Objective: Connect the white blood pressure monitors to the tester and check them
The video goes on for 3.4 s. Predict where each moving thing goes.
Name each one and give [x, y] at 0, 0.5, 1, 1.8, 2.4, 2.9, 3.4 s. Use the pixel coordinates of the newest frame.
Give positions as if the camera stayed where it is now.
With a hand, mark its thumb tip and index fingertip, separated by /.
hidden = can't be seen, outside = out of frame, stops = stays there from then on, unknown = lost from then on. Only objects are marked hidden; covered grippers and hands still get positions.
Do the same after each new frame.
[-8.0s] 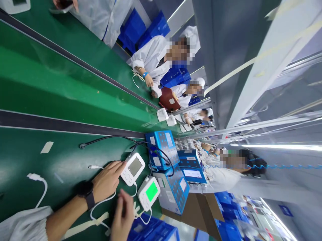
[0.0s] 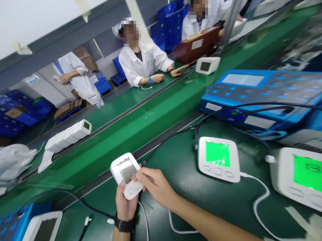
white blood pressure monitor: [127, 175] [123, 176] [126, 179] [141, 162] [157, 149] [153, 159] [152, 162]
white power cable: [172, 226] [175, 224] [180, 221] stops
black air hose: [171, 136] [171, 136] [171, 136] [171, 136] [176, 131] [163, 127] [170, 132]
left hand: [125, 179]/[128, 163] [120, 176]/[122, 169] [122, 173]/[125, 171] [135, 162]/[131, 150] [153, 167]/[155, 164] [129, 154]/[128, 149] [137, 157]/[136, 153]
right hand: [138, 171]/[138, 180] [139, 174]/[144, 182] [138, 182]/[142, 190] [146, 163]/[144, 157] [163, 146]/[151, 151] [154, 159]/[150, 153] [151, 162]/[150, 157]

